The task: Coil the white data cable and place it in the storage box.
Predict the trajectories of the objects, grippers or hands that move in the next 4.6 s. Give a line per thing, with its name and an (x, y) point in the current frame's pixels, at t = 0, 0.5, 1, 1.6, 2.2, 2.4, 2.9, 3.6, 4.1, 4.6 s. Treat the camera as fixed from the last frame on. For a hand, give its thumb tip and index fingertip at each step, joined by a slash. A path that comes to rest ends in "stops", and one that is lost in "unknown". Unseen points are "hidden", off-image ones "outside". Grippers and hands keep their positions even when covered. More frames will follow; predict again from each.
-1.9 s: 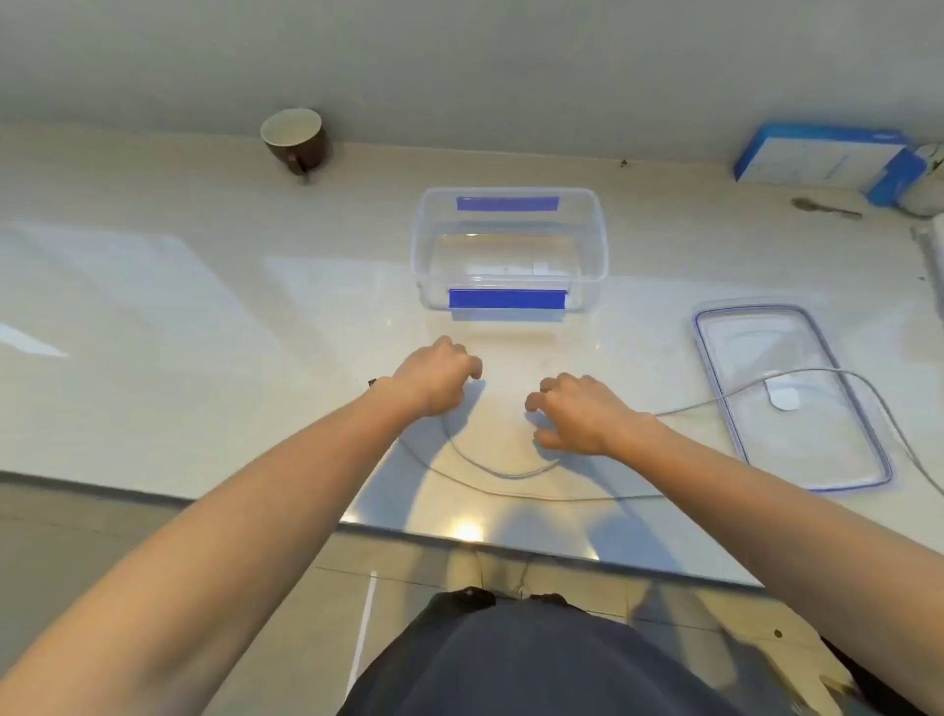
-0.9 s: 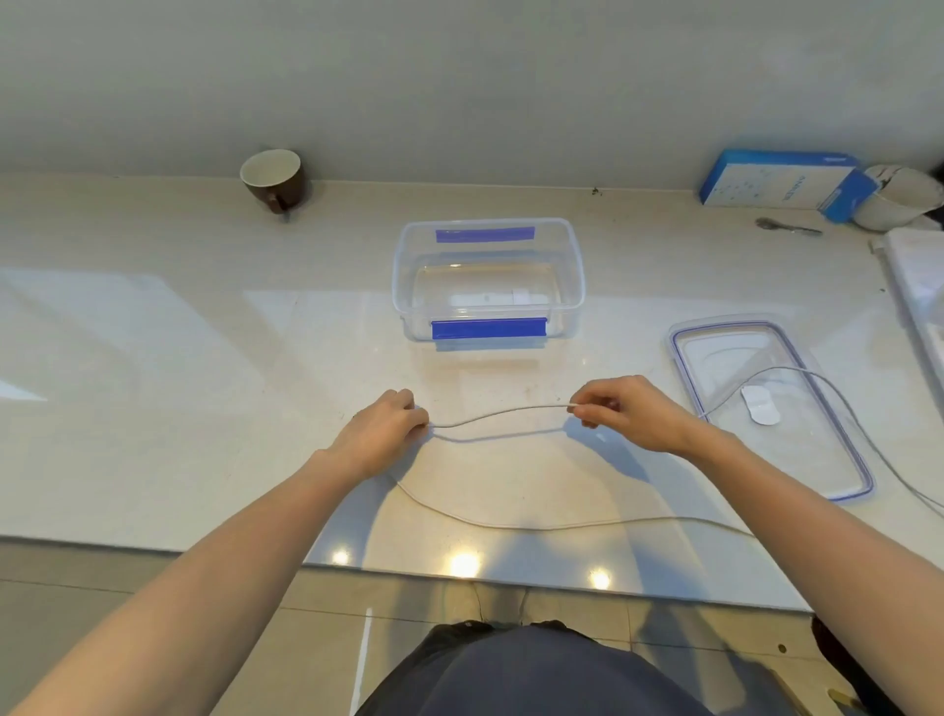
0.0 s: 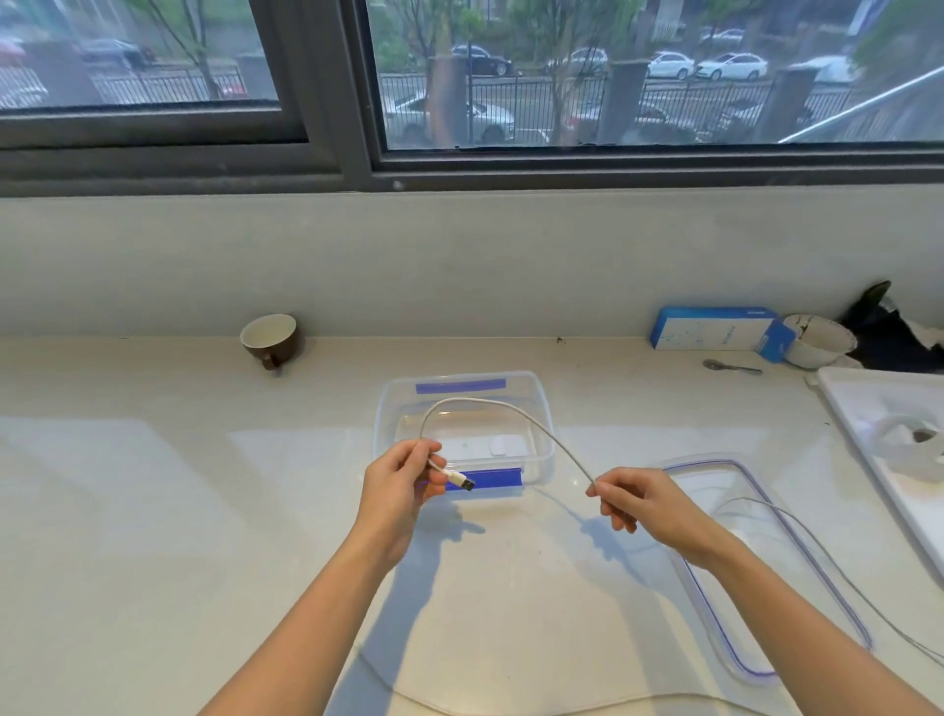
white USB cable with white plugs: (553, 438) (519, 380) (538, 366) (620, 344) (628, 369) (604, 379) (591, 390) (591, 413) (595, 346) (619, 355)
left hand: (421, 446)/(440, 450) (528, 417)/(535, 404) (576, 398)/(579, 395) (617, 478)/(621, 495) (517, 396)/(527, 412) (504, 369)/(522, 373) (555, 326)/(566, 316) (608, 335)/(590, 332) (604, 426)/(597, 402) (500, 410)/(499, 434)
right hand: (598, 485)/(589, 501) (567, 421)/(546, 415) (586, 378)/(562, 381) (651, 310)/(634, 311) (703, 297)/(682, 285) (683, 311)/(658, 309) (628, 353)/(614, 370) (608, 347)/(591, 364) (652, 298)/(642, 314) (684, 293)/(675, 312)

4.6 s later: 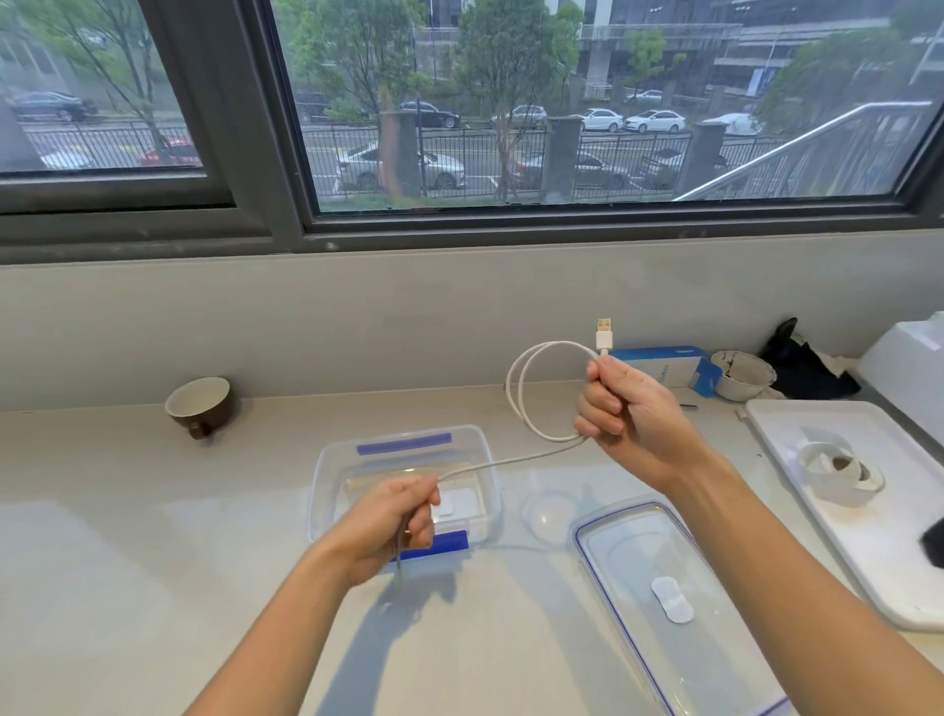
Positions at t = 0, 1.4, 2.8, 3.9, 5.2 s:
white USB cable with white plugs: (549, 413) (515, 468) (495, 442) (451, 457) (401, 500)
left hand: (434, 477)/(433, 504) (515, 407)/(517, 419) (480, 469)/(504, 471) (397, 454)/(413, 449) (349, 499)/(355, 499)
right hand: (599, 355)/(591, 375) (521, 415)/(513, 438) (535, 412)/(524, 435) (474, 436)/(456, 444) (413, 491)/(416, 490)

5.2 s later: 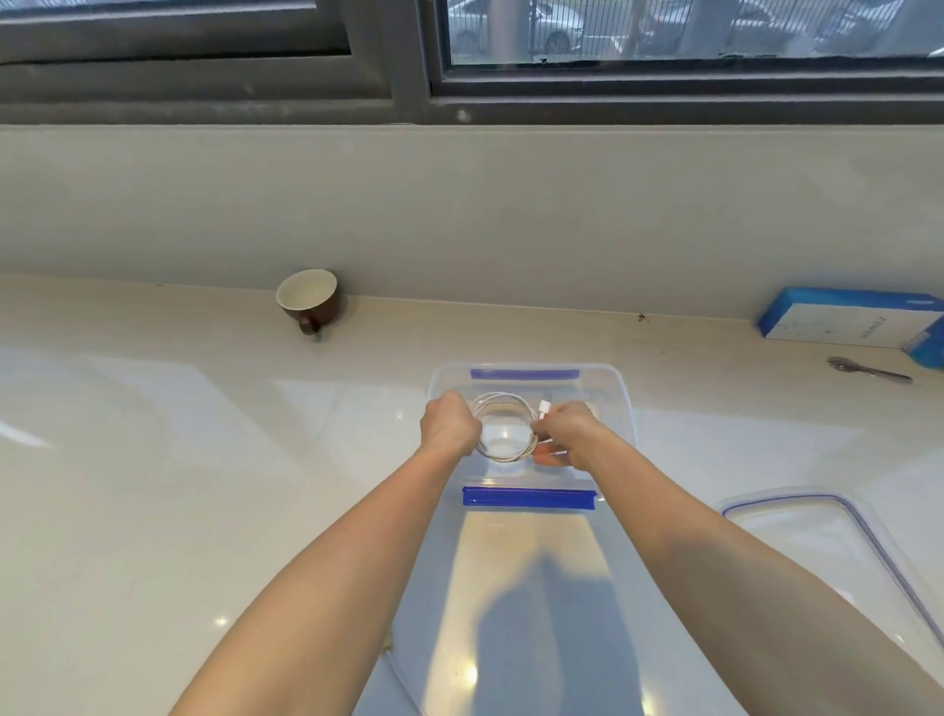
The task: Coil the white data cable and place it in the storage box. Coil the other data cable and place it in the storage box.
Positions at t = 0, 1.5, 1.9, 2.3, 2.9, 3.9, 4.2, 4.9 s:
white USB cable with white plugs: (506, 427) (481, 446) stops
white USB cable with yellow plugs: (395, 672) (395, 672) (395, 672) (395, 672) outside (691, 418) (730, 288) (847, 339)
left hand: (464, 431)/(470, 431) (445, 431)/(444, 440) (440, 546)/(451, 542) (430, 706)/(437, 663) (427, 692)/(419, 686) (463, 421)/(486, 427) (550, 362)/(570, 363) (807, 391)/(837, 362)
right hand: (532, 431)/(535, 430) (500, 439)/(505, 447) (480, 571)/(487, 554) outside outside (772, 534)/(742, 547) (822, 436)/(773, 434) outside/(851, 362)

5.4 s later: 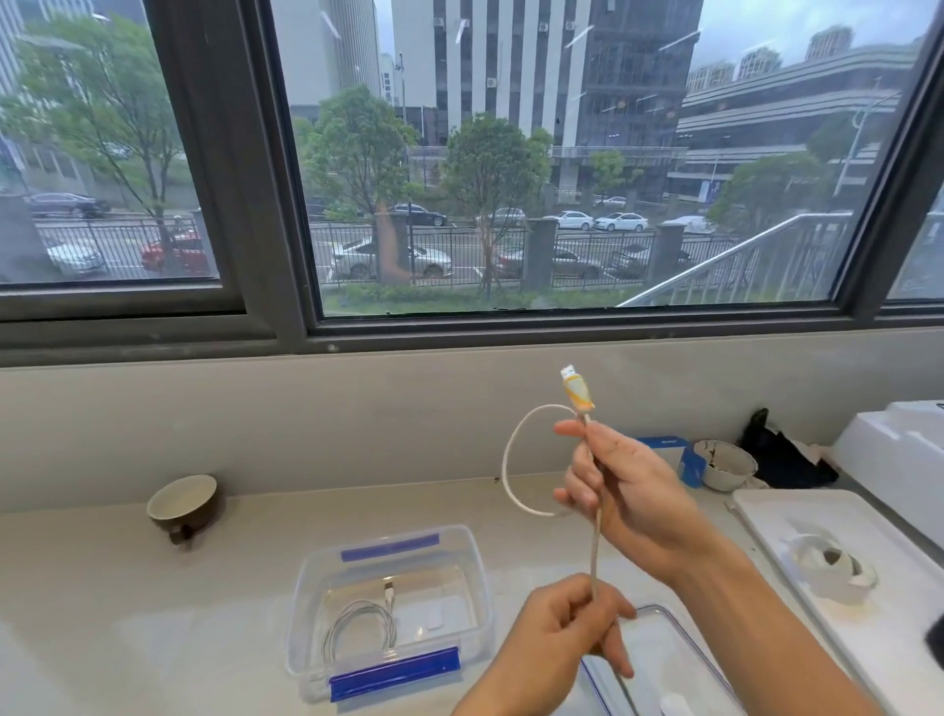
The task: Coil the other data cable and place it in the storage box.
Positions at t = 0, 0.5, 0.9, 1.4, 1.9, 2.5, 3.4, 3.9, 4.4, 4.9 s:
white USB cable with yellow plugs: (561, 480) (623, 432) (641, 415) (585, 412) (515, 418) (514, 445) (528, 446) (533, 458) (528, 462) (535, 470)
left hand: (612, 597)/(631, 612) (547, 577)/(548, 612) (552, 562)/(553, 587) (474, 464)/(471, 457) (445, 403)/(461, 391) (478, 388)/(497, 383) (525, 404)/(523, 417) (523, 399)/(518, 431) (475, 403)/(494, 438) (489, 424)/(496, 456)
right hand: (588, 426)/(550, 429) (664, 346)/(670, 369) (678, 322)/(682, 348) (653, 326)/(651, 349) (595, 364)/(586, 399) (557, 398)/(546, 430) (546, 399)/(528, 432) (556, 407)/(551, 441) (567, 410)/(562, 441) (573, 415)/(567, 445)

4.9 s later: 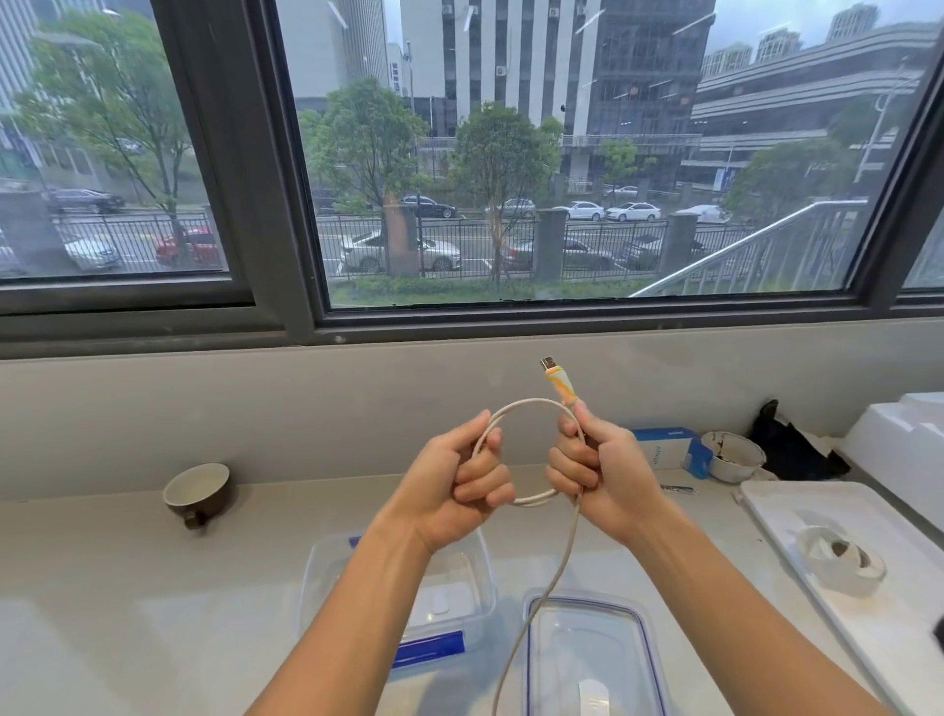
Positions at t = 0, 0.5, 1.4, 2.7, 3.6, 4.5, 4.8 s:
white USB cable with yellow plugs: (534, 458) (527, 464) (568, 420) (514, 461) (515, 465) (517, 479) (508, 489)
left hand: (490, 412)/(496, 444) (475, 427)/(483, 452) (516, 616)/(514, 644) (489, 414)/(494, 421) (469, 415)/(499, 433) (474, 425)/(488, 452) (466, 435)/(480, 461)
right hand: (574, 404)/(567, 433) (560, 413)/(552, 440) (606, 367)/(617, 394) (535, 424)/(532, 459) (561, 420)/(559, 453) (555, 434)/(527, 460) (535, 455)/(531, 464)

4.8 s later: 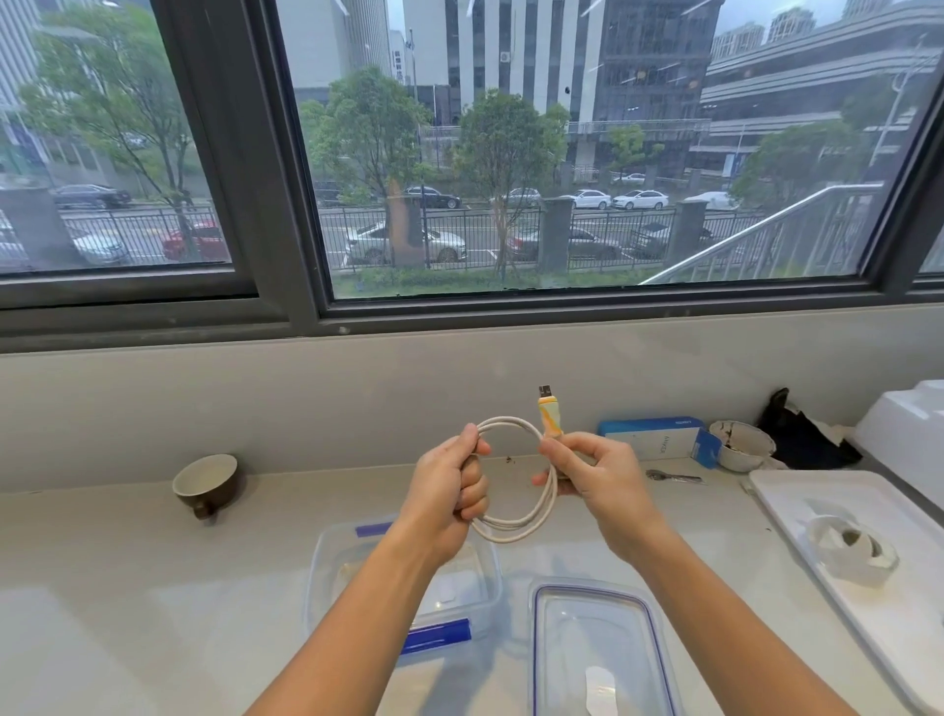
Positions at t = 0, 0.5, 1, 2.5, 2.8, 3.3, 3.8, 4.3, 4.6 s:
white USB cable with yellow plugs: (513, 478) (476, 513) (437, 539) (429, 548) (432, 536) (422, 521) (406, 505) (421, 507) (422, 510)
left hand: (471, 424)/(485, 450) (438, 460)/(454, 489) (405, 483)/(420, 515) (403, 502)/(417, 526) (392, 489)/(408, 513) (378, 483)/(385, 507) (341, 467)/(360, 492) (363, 463)/(381, 490) (370, 467)/(387, 494)
right hand: (540, 444)/(536, 452) (506, 470)/(507, 468) (462, 516)/(463, 500) (444, 504)/(434, 503) (468, 486)/(457, 502) (490, 467)/(477, 482) (488, 493)/(476, 514) (482, 494)/(461, 504) (478, 479)/(463, 487)

